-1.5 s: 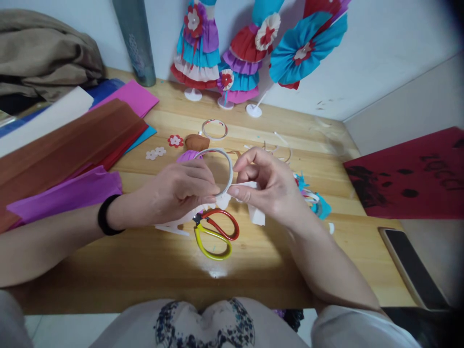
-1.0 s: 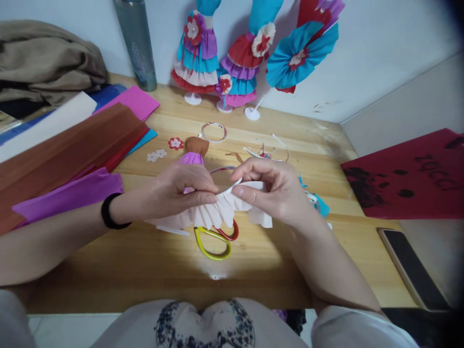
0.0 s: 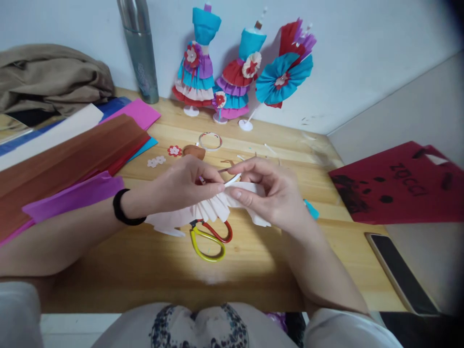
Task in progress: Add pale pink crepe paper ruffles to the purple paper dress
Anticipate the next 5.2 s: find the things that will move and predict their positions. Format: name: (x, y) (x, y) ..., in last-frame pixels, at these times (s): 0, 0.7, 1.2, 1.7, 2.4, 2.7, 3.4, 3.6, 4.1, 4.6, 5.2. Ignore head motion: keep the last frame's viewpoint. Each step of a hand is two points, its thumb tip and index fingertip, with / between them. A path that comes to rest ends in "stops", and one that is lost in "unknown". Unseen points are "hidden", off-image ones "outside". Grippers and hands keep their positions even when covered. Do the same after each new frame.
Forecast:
pale pink crepe paper strip: (221, 205) (222, 198) (222, 198) (222, 200) (223, 197) stops
right hand: (225, 191)/(228, 178) (229, 190)/(229, 198) (228, 187)/(227, 194) (225, 189)/(234, 192) (227, 188)/(232, 194) (228, 188)/(233, 196) (222, 189)/(244, 194) (219, 192)/(246, 192) (230, 188)/(238, 195) (226, 191)/(233, 196) (226, 188)/(238, 192)

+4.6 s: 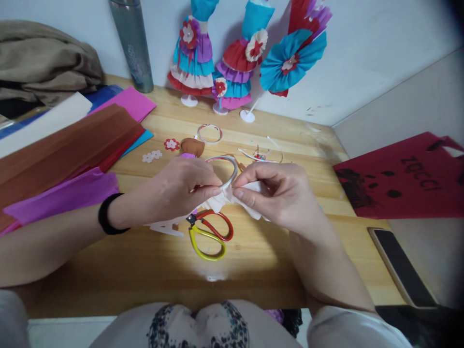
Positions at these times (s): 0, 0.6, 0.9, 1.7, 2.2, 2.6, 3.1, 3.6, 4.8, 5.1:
pale pink crepe paper strip: (227, 196) (226, 197) (224, 197) (233, 208) (237, 206) (232, 215) (246, 218) (252, 215) (262, 197) (253, 165)
thin roll of double-sided tape: (220, 173) (222, 174) (218, 175) (225, 182) (230, 178) (222, 187) (234, 191) (238, 188) (253, 170) (237, 178)
left hand: (222, 187)/(205, 201) (222, 188)/(202, 204) (223, 191)/(203, 207) (215, 192)/(212, 203) (220, 180)/(201, 198) (220, 177)/(216, 197) (196, 134)/(195, 160) (190, 165)/(178, 173) (201, 192)/(189, 201) (192, 228)/(205, 228)
right hand: (227, 189)/(235, 195) (226, 186)/(240, 191) (222, 186)/(243, 190) (246, 167)/(236, 168) (246, 180)/(242, 184) (241, 186)/(236, 194) (257, 188)/(251, 197) (259, 184)/(251, 191) (268, 167)/(261, 176) (251, 163)/(254, 168)

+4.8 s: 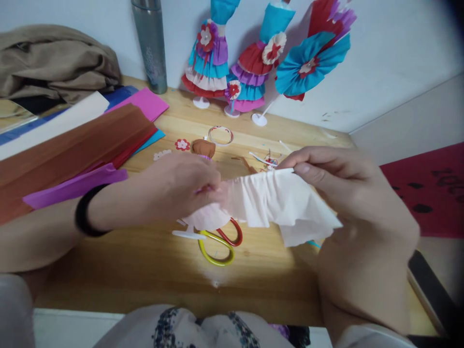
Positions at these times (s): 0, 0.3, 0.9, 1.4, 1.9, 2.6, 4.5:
pale pink crepe paper strip: (279, 201) (269, 167) (268, 158) (270, 157) (241, 183) (207, 205) (194, 204)
thin roll of double-sided tape: (270, 172) (252, 180) (233, 166) (233, 169) (223, 176) (207, 185) (200, 183)
purple paper dress on a stand: (202, 160) (202, 160) (202, 160) (205, 176) (192, 157) (184, 157) (183, 148)
left hand: (214, 192)/(201, 201) (203, 229)/(216, 230) (190, 229)/(194, 237) (183, 218)/(184, 230) (152, 192)/(158, 198) (158, 196)/(154, 197) (166, 150)/(163, 157)
right hand: (288, 169)/(279, 179) (267, 165)/(270, 171) (252, 164)/(250, 162) (258, 166)/(253, 164) (254, 181)/(252, 186) (225, 196)/(229, 207) (211, 196)/(221, 209)

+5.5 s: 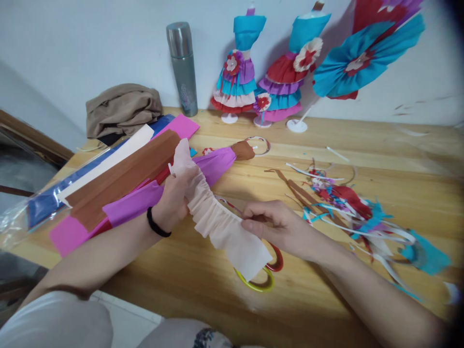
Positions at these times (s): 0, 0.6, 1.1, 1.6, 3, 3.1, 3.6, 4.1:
pale pink crepe paper strip: (226, 230) (226, 229) (227, 216) (251, 184) (270, 187) (269, 188) (231, 216) (225, 221)
thin roll of double-sided tape: (228, 207) (229, 207) (235, 200) (242, 193) (255, 196) (254, 196) hidden hidden
purple paper dress on a stand: hidden (215, 164) (215, 163) (216, 160) (220, 188) (219, 190) (222, 175) (221, 178)
right hand: (238, 222)/(250, 235) (237, 222)/(253, 235) (244, 212)/(256, 225) (261, 191)/(262, 201) (286, 182)/(283, 205) (283, 182)/(281, 204) (245, 207)/(257, 223) (242, 216)/(253, 233)

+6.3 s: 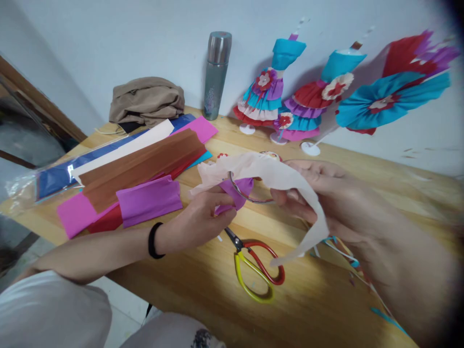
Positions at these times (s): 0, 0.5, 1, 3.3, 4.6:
pale pink crepe paper strip: (276, 174) (279, 184) (272, 208) (254, 221) (230, 216)
thin roll of double-sided tape: (254, 189) (258, 195) hidden hidden (257, 225)
purple paper dress on a stand: (237, 191) (234, 190) (237, 179) hidden (238, 181)
left hand: (242, 209)/(243, 222) (237, 205)/(232, 219) (241, 210)/(234, 213) unknown
right hand: (286, 178)/(291, 189) (295, 183)/(285, 197) (283, 197)/(290, 214) (256, 206)/(271, 225) (237, 213)/(252, 228)

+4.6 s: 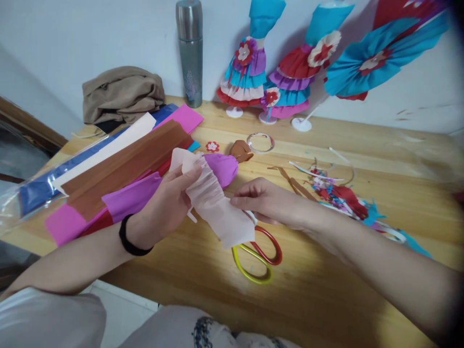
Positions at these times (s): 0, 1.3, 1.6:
pale pink crepe paper strip: (218, 208) (205, 207) (202, 205)
thin roll of double-sided tape: (246, 213) (238, 223) (234, 221)
left hand: (208, 163)/(211, 168) (202, 164)/(201, 164) (199, 162)/(196, 164)
right hand: (226, 204)/(242, 217) (216, 208)/(229, 218) (209, 204)/(222, 216)

